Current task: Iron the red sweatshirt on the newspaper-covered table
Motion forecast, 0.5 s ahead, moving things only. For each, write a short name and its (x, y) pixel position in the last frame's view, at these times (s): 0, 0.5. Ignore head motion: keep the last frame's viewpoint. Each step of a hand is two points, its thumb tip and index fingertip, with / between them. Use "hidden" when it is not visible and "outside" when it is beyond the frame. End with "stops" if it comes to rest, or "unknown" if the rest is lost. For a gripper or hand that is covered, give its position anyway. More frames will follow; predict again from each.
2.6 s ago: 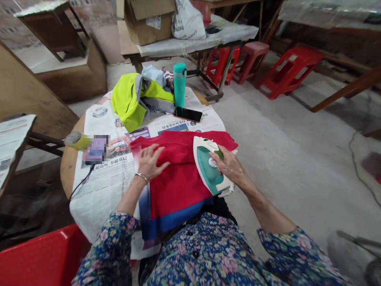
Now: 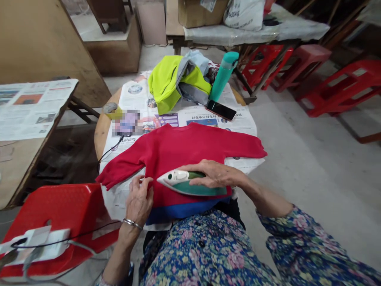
green and white clothes iron: (190, 182) (190, 168)
left hand: (149, 187)/(152, 180) (175, 170)/(175, 169)
right hand: (189, 185)/(173, 173) (182, 164)/(175, 151)

